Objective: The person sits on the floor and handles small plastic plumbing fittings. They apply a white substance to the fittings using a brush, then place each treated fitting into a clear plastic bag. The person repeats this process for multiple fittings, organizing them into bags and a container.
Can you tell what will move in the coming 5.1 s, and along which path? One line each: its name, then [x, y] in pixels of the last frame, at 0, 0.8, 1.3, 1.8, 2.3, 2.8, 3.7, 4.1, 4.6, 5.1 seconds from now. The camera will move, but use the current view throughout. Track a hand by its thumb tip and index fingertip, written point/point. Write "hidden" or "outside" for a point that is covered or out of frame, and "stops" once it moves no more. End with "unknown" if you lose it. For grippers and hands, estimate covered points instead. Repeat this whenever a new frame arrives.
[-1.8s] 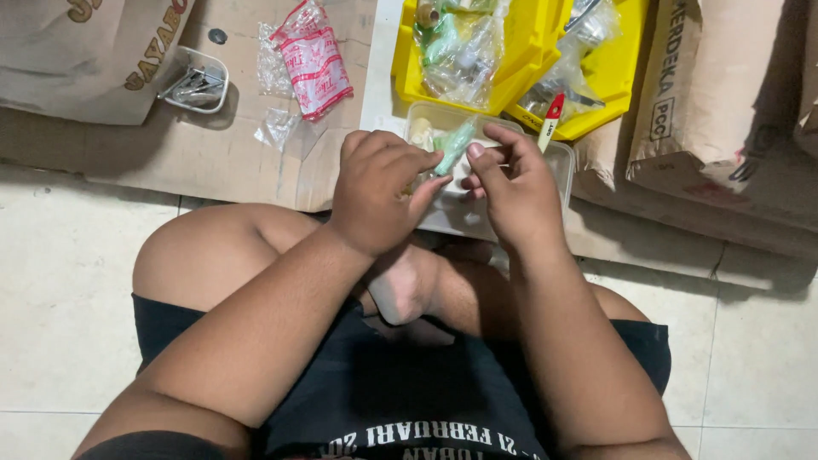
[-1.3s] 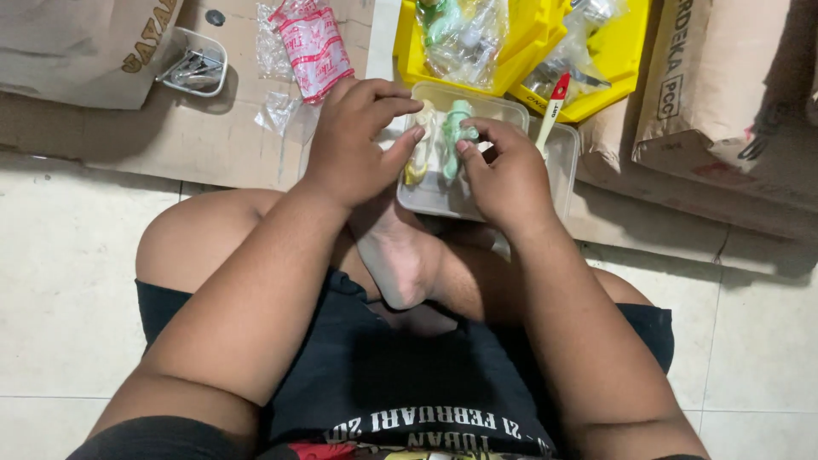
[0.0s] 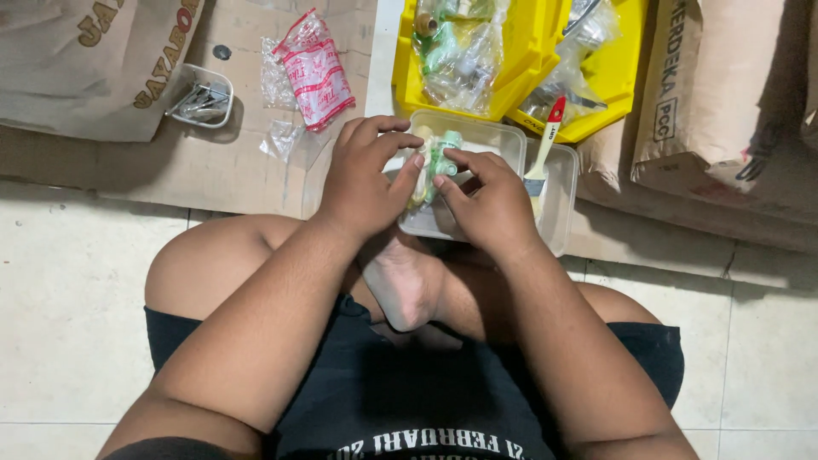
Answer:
green plastic faucet in clear wrap: [438, 164] [444, 145] [442, 146] [445, 157] [461, 158] [468, 162] [452, 168] stops
left hand: [417, 157]/[418, 145] [436, 178]/[438, 173] [427, 177]/[423, 170] [429, 162]/[429, 152] [419, 149]/[417, 142] [471, 202]/[465, 174] [416, 151]/[428, 135] [419, 151]/[429, 135] [418, 151]/[428, 139] [414, 144]/[423, 127]
right hand: [441, 178]/[448, 149] [484, 106]/[496, 91] [534, 46]/[535, 24] [451, 182]/[452, 146] [469, 174]/[467, 145] [497, 175]/[473, 145] [518, 86]/[523, 53] [477, 79]/[484, 44] [495, 81]/[476, 42] [499, 68]/[484, 48]

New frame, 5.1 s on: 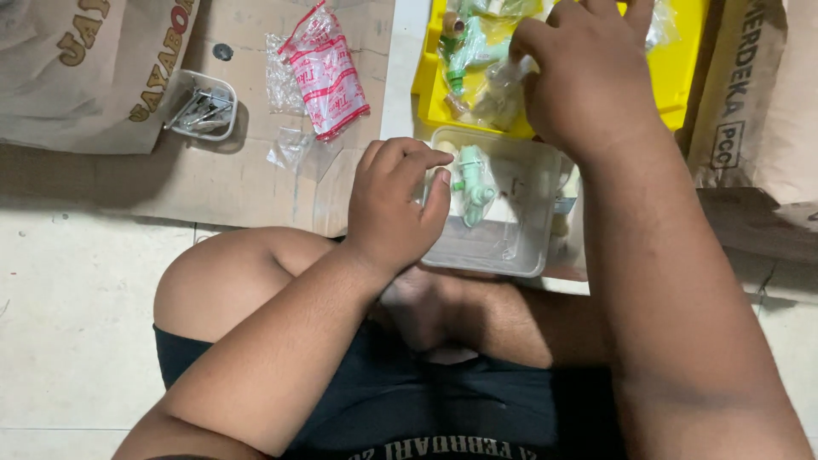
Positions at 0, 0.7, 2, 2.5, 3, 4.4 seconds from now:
white faucet with brass spout: [501, 92] [743, 90] [639, 183] [604, 209] [573, 209] [525, 173]
clear plastic bag: [496, 96] [758, 89] [652, 183] [613, 209] [580, 209] [535, 189]
left hand: [440, 174]/[450, 157] [492, 129]/[529, 55] [484, 35]/outside [503, 112]/[528, 66] [496, 109]/[522, 59] [478, 174]/[483, 119]
right hand: [536, 81]/[521, 58] [739, 102]/[781, 120] [647, 195]/[673, 186] [620, 204]/[629, 207] [593, 213]/[588, 214] [538, 203]/[561, 136]

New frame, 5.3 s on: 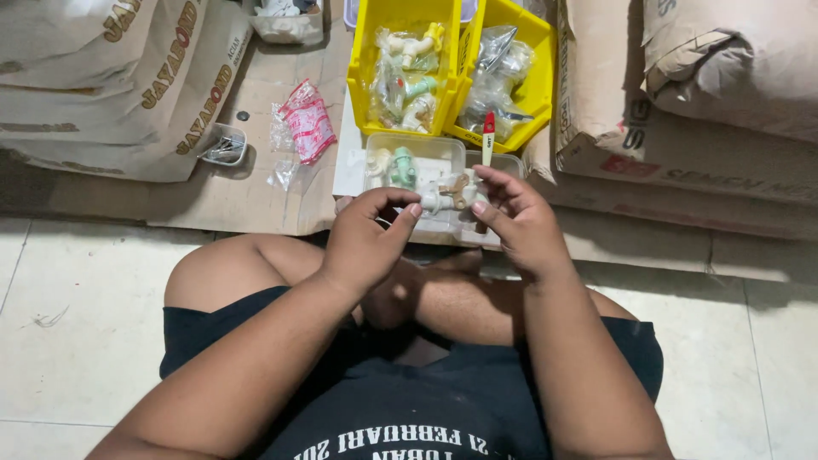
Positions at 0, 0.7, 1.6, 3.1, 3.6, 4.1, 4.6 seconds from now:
white faucet with brass spout: [450, 197] [444, 202] [454, 195] [500, 165] [457, 187] [425, 166] [417, 182]
clear plastic bag: [450, 198] [441, 202] [446, 195] [484, 161] [452, 182] [428, 164] [421, 176]
left hand: [414, 204]/[416, 194] [400, 208]/[402, 207] [392, 192]/[393, 187] [429, 208]/[429, 179] [410, 202]/[401, 180] [380, 197]/[376, 153] [376, 201]/[375, 154]
right hand: [475, 206]/[480, 168] [452, 211]/[459, 177] [471, 199]/[477, 164] [512, 173]/[525, 154] [450, 200]/[463, 199] [402, 214]/[407, 177] [404, 211]/[402, 169]

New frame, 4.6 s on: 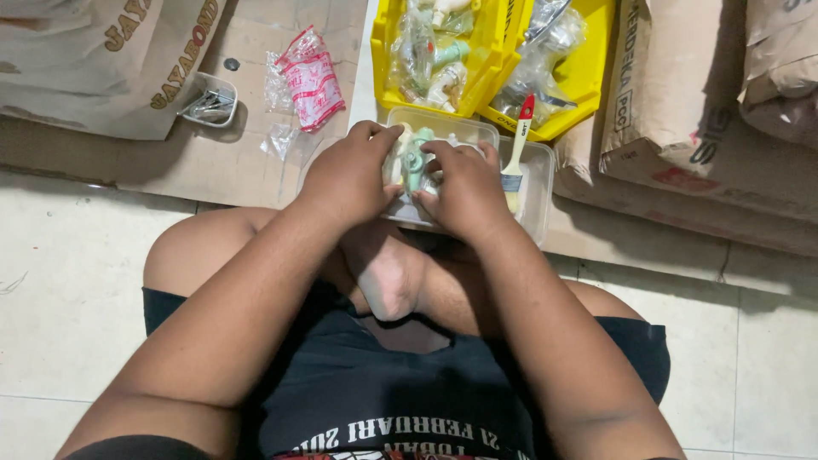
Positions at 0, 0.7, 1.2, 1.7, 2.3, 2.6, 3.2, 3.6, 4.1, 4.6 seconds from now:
white faucet with brass spout: [441, 166] [441, 171] [452, 166] [493, 212] [494, 227] [482, 228] [494, 227] [493, 221] [489, 235] [530, 222]
clear plastic bag: [446, 160] [443, 168] [454, 163] [493, 216] [492, 229] [483, 228] [494, 227] [493, 221] [495, 239] [526, 223]
left hand: [396, 189]/[398, 131] [390, 183]/[389, 125] [402, 197]/[408, 178] [453, 214]/[455, 191] [451, 231]/[452, 209] [448, 235]/[451, 211] [457, 241]/[461, 219] [458, 238]/[462, 216] [445, 227]/[461, 211] [477, 230]/[478, 192]
right hand: [422, 197]/[425, 150] [441, 194]/[451, 150] [443, 193]/[465, 159] [513, 228]/[506, 206] [523, 223]/[501, 204] [522, 217]/[503, 204] [527, 208]/[504, 199] [537, 202]/[513, 188] [523, 237]/[500, 213] [569, 217]/[542, 194]

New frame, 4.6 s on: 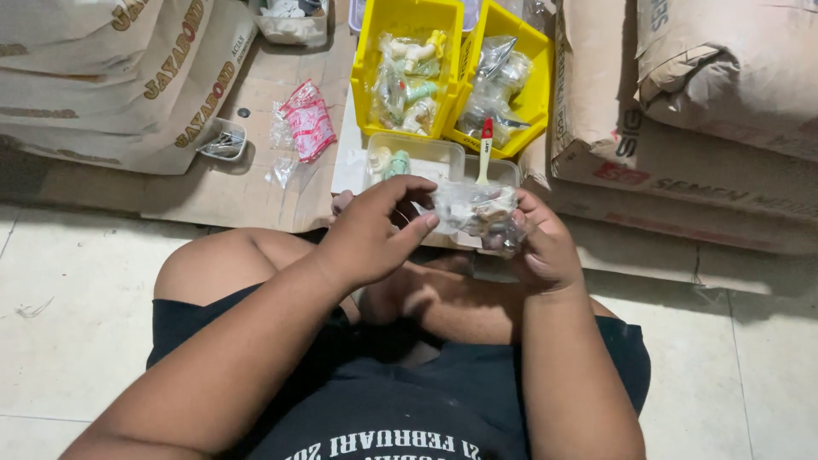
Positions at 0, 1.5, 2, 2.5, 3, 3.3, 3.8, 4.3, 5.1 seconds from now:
white faucet with brass spout: [479, 212] [493, 218] [498, 204] [500, 202] [494, 203] [496, 208] [497, 209] [502, 206] [484, 204]
clear plastic bag: [476, 213] [472, 215] [480, 202] [482, 203] [480, 205] [478, 198] [485, 206] [486, 199] [476, 203]
left hand: [429, 215]/[430, 186] [414, 171]/[408, 191] [430, 193]/[423, 194] [440, 208]/[428, 210] [459, 221]/[433, 220] [436, 218]/[426, 210] [454, 216]/[443, 216] [451, 217]/[432, 214] [408, 217]/[443, 209]
right hand: [514, 207]/[493, 194] [523, 195]/[506, 202] [536, 186]/[518, 185] [542, 185]/[521, 184] [527, 180]/[507, 190] [529, 181]/[513, 197] [533, 196]/[509, 195] [541, 185]/[521, 189] [520, 187]/[514, 203]

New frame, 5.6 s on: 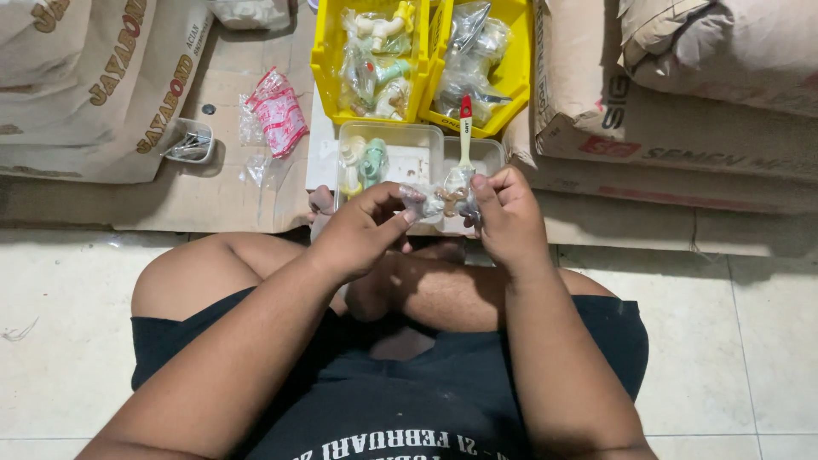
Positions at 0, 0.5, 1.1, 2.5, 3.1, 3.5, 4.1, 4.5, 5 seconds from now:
white faucet with brass spout: [444, 198] [440, 202] [435, 186] [416, 148] [411, 155] [395, 154] [341, 160] [329, 157] [355, 151]
clear plastic bag: [442, 199] [440, 202] [444, 187] [437, 142] [444, 153] [444, 149] [441, 160] [429, 164] [455, 151]
left hand: [409, 213]/[416, 194] [409, 217]/[412, 192] [397, 212]/[397, 187] [394, 193]/[393, 172] [380, 188]/[380, 170] [364, 184]/[367, 167] [301, 165]/[313, 157] [283, 162]/[295, 154] [312, 163]/[318, 154]
right hand: [483, 176]/[487, 188] [484, 181]/[486, 193] [503, 166]/[504, 179] [475, 179]/[480, 163] [510, 164]/[509, 167] [511, 166]/[513, 167] [505, 170]/[508, 174] [468, 188]/[474, 193] [503, 174]/[510, 180]

